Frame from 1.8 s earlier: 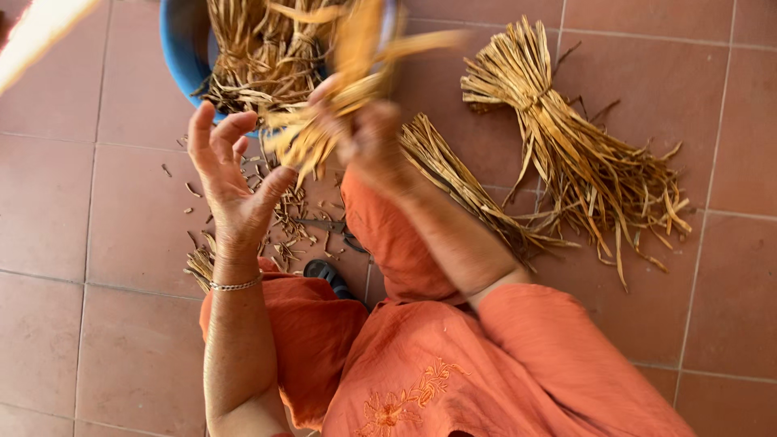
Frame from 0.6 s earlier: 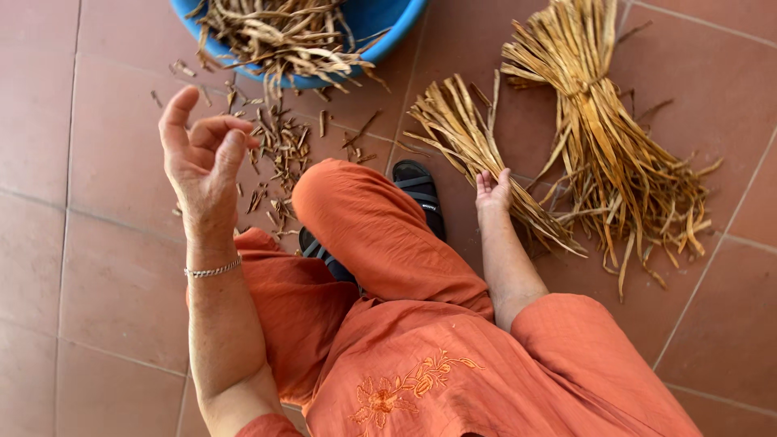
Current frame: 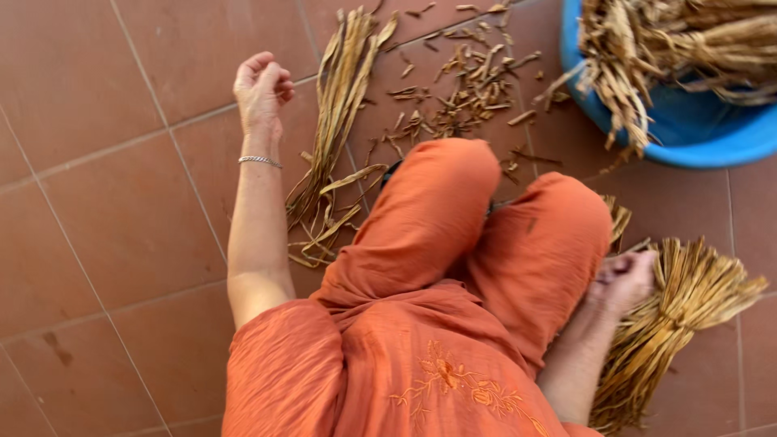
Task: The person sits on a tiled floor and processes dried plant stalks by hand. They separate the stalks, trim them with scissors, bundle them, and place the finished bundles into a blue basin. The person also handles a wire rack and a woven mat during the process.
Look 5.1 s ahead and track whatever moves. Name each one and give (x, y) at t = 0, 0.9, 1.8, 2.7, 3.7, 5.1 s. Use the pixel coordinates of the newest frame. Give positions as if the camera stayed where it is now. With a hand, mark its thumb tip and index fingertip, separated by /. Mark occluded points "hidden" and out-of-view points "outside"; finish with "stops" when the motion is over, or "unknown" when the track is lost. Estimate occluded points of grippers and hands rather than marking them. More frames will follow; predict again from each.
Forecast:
loose bunch of dried stalks: (336, 115) (336, 115) (336, 115) (336, 115) (352, 125) (428, 94)
left hand: (280, 62)/(272, 53) (362, 181)/(355, 181) (312, 174)/(316, 174) (346, 233)/(338, 220) (350, 160)/(343, 155) (355, 258)/(352, 239)
right hand: (660, 253)/(630, 264) (399, 71)/(399, 90) (388, 124)/(386, 113) (364, 123)/(370, 129) (354, 119)/(346, 120) (434, 51)/(425, 69)

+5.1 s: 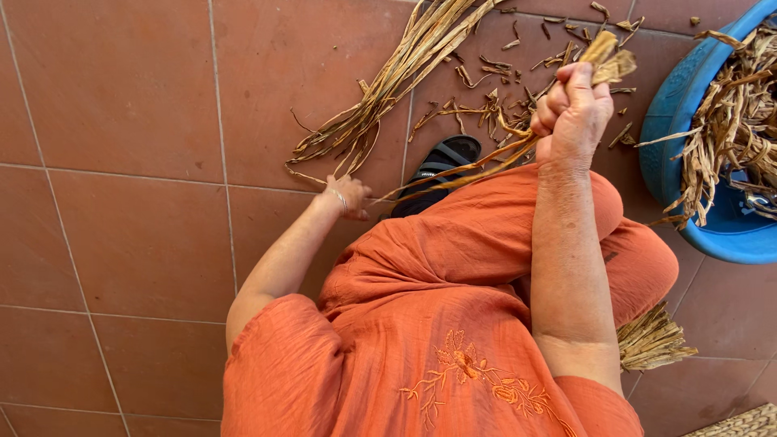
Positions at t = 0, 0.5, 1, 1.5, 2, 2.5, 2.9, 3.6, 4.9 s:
loose bunch of dried stalks: (559, 107) (536, 77) (517, 75) (508, 95) (557, 117) (548, 106) (566, 86) outside (639, 20)
left hand: (368, 215)/(370, 194) (377, 128)/(363, 122) (378, 165)/(377, 163) (459, 147)/(465, 137) (380, 184)/(380, 193) (379, 133)/(384, 130) (377, 136)/(378, 131) (481, 23)/(470, 12) (524, 74)/(529, 66)
right hand: (586, 66)/(566, 78) (561, 66)/(541, 77) (512, 78)/(510, 82) (504, 80)/(488, 84) (634, 72)/(616, 72) (600, 71)/(584, 73) (594, 77)/(578, 78) (598, 88)/(581, 82) (559, 84)/(568, 77)

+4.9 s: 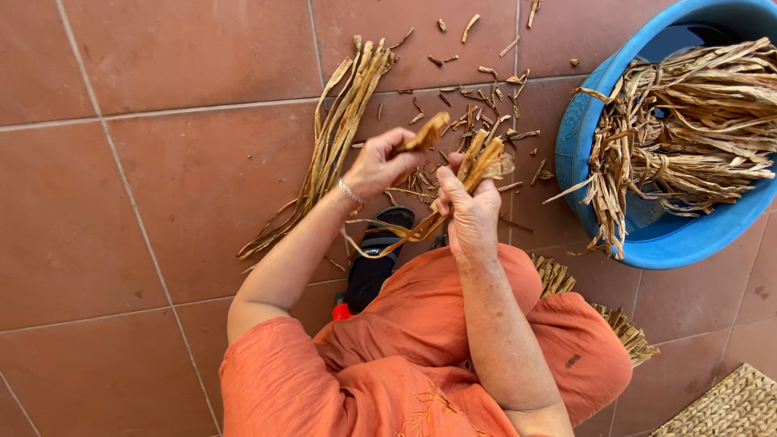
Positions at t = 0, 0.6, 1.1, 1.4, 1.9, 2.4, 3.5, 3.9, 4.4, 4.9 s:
loose bunch of dried stalks: (455, 188) (425, 181) (446, 202) (444, 214) (447, 207) (414, 186) (481, 219) (458, 225) (467, 220) (456, 223)
left hand: (420, 157)/(423, 148) (393, 169)/(402, 151) (367, 143)/(347, 120) (355, 130)/(302, 100) (366, 109)/(347, 99) (388, 159)/(397, 157) (452, 227)/(456, 204) (426, 214)/(437, 214) (436, 260)/(440, 212) (422, 257)/(433, 233)
right hand: (447, 172)/(454, 161) (425, 168)/(417, 158) (447, 167)/(447, 172) (436, 179)/(432, 176) (440, 182)/(438, 180) (444, 172)/(432, 162) (491, 211)/(497, 201) (493, 221)/(488, 205) (519, 204)/(503, 196) (519, 202)/(501, 198)

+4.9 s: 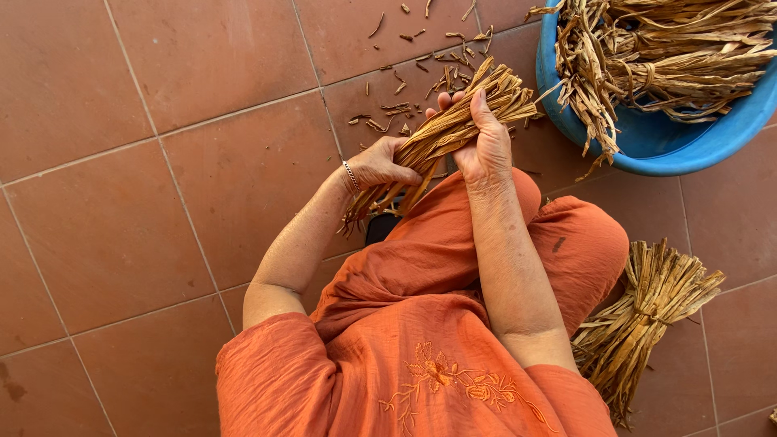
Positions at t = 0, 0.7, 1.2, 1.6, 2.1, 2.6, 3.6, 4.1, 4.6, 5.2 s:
loose bunch of dried stalks: (437, 136) (430, 141) (434, 57) outside (488, 40) (500, 103) (428, 153) (453, 179) (432, 118) (414, 66)
left hand: (417, 182)/(425, 162) (417, 162)/(433, 117) (453, 86)/(461, 80) outside (527, 9)/(536, 11) (555, 71)/(543, 70) (351, 78)/(306, 101) (455, 213)/(491, 151) (430, 133)/(426, 132) (408, 77)/(408, 83)
right hand: (484, 90)/(467, 93) (455, 103)/(446, 102) (432, 87)/(450, 30) (493, 47)/(497, 31) (523, 108)/(515, 105) (454, 135)/(492, 80) (463, 181)/(480, 175) (457, 190)/(465, 183) (529, 148)/(570, 116) (451, 213)/(460, 195)

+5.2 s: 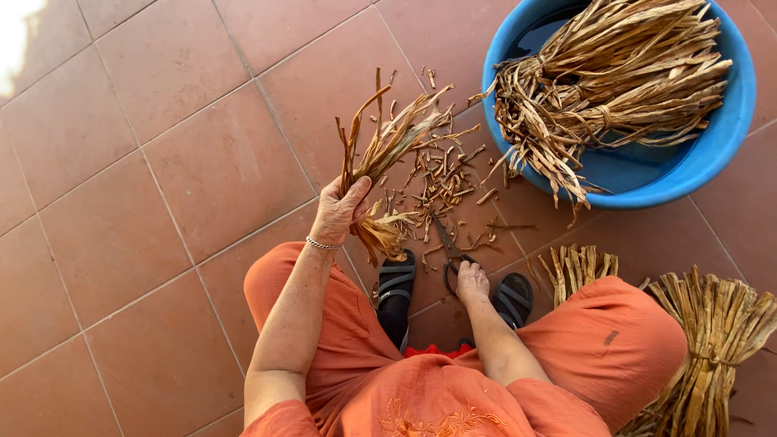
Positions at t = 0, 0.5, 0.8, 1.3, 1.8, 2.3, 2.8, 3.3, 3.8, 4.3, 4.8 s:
loose bunch of dried stalks: (368, 170) (347, 166) (348, 173) (371, 191) (379, 195) (378, 199) (376, 201) (369, 200) (370, 203) (374, 203) (378, 191)
black-handled scissors: (452, 251) (443, 254) (449, 244) (428, 304) (448, 292) (458, 301) (469, 289) (484, 295) (511, 305) (481, 320) (498, 309)
left hand: (364, 179)/(367, 184) (331, 160)/(358, 170) (333, 165)/(362, 173) (362, 188)/(387, 199) (368, 194)/(390, 207) (365, 196)/(389, 212) (366, 200)/(388, 219) (356, 197)/(378, 215) (360, 197)/(380, 216) (366, 202)/(384, 218) (371, 198)/(378, 207)
right hand: (460, 280)/(464, 260) (427, 249)/(456, 234) (467, 225)/(440, 215) (464, 246)/(408, 229) (457, 243)/(423, 235) (464, 253)/(430, 232) (475, 246)/(439, 234) (479, 258)/(465, 219) (499, 257)/(475, 227) (474, 271)/(455, 231) (486, 262)/(470, 232)

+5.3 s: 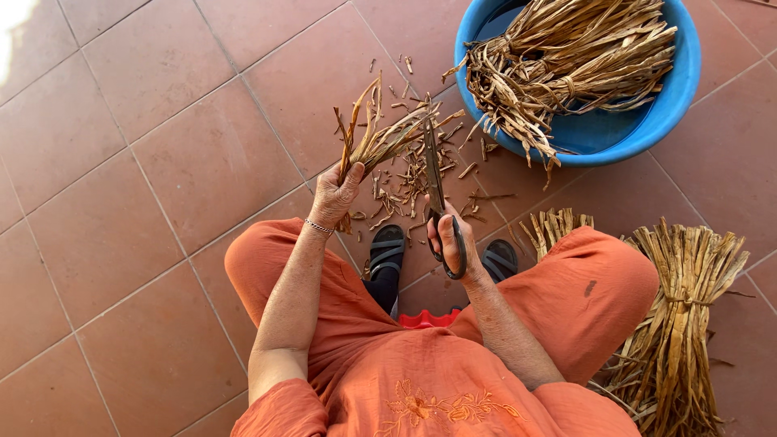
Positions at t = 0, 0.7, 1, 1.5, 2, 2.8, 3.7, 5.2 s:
loose bunch of dried stalks: (361, 158) (360, 159) (357, 155) (366, 159) (374, 166) (379, 168) (386, 177) (359, 166)
black-handled scissors: (439, 209) (442, 208) (442, 207) (445, 206) (450, 206) (423, 218) (439, 209) (429, 217)
left hand: (360, 167)/(364, 170) (355, 163)/(361, 174) (351, 161)/(358, 171) (362, 168)/(367, 176) (376, 171)/(378, 177) (386, 176)/(381, 167) (392, 187)/(387, 165) (356, 171)/(364, 162)
right hand: (447, 216)/(430, 196) (453, 215)/(429, 197) (454, 213)/(429, 198) (448, 212)/(435, 195) (451, 209)/(436, 196) (413, 231)/(420, 206) (432, 219)/(433, 197) (448, 223)/(415, 208)

